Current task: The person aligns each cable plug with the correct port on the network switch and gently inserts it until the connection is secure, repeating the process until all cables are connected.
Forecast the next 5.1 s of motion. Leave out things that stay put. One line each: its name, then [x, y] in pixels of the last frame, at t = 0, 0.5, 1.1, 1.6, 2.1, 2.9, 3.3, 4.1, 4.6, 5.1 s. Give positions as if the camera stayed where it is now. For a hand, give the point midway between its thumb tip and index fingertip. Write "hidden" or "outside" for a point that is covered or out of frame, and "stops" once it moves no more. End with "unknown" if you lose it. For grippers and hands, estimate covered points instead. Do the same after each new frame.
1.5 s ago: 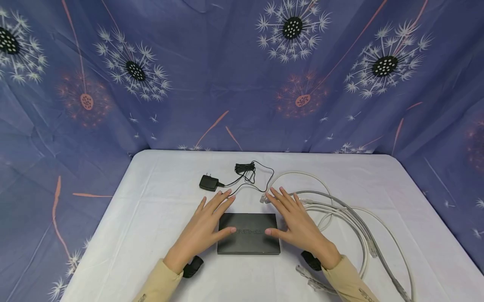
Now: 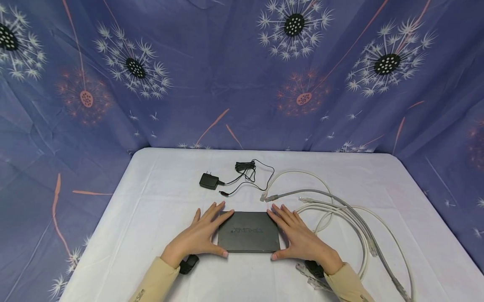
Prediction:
dark gray network switch: [249, 232] [248, 232] [249, 226] [249, 222] [249, 217] [252, 200] [249, 198] [245, 195] [239, 196] [237, 200]
right hand: [275, 234] [274, 234] [275, 227] [278, 224] [281, 221] [282, 211] [276, 211] [268, 212] [265, 214] [267, 216]

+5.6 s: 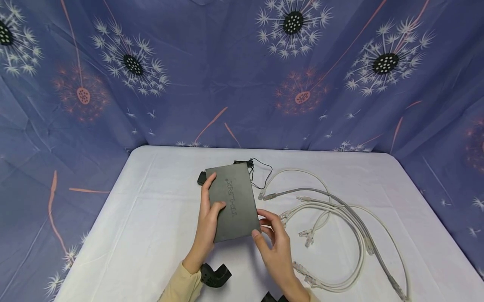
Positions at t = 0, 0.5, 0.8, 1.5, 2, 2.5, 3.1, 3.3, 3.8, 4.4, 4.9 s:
dark gray network switch: [233, 202] [229, 206] [222, 207] [210, 211] [205, 214] [196, 218] [195, 220] [196, 221] [202, 222] [216, 223] [222, 225]
left hand: [222, 189] [220, 192] [214, 193] [202, 198] [196, 200] [188, 205] [187, 207] [188, 208] [194, 209] [209, 208] [216, 210]
right hand: [259, 221] [253, 225] [253, 220] [257, 204] [250, 197] [244, 194] [239, 192] [239, 192] [243, 193] [259, 196] [265, 194]

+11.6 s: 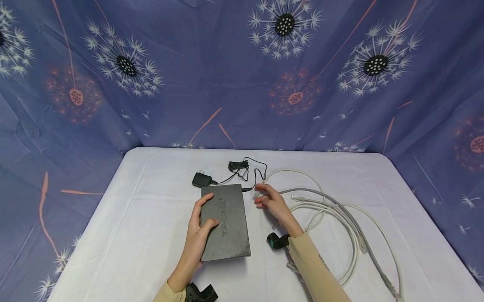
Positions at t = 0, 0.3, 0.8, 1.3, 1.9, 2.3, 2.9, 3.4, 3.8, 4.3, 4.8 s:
right hand: [263, 193] [263, 195] [265, 199] [268, 202] [268, 203] [268, 203] [266, 203] [266, 203] [267, 202] stops

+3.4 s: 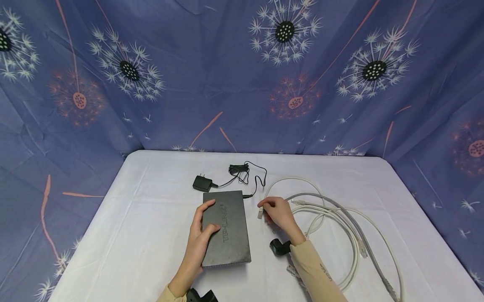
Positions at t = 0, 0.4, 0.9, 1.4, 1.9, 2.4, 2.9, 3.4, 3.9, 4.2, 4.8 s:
right hand: [266, 206] [268, 205] [270, 204] [268, 203] [269, 200] [268, 202] [266, 200] [263, 197] stops

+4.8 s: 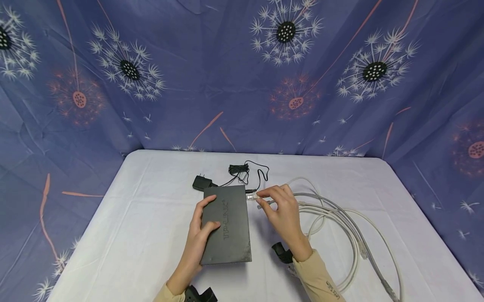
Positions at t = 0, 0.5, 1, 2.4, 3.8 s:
right hand: [261, 197] [262, 197] [258, 199] [257, 194] [273, 195]

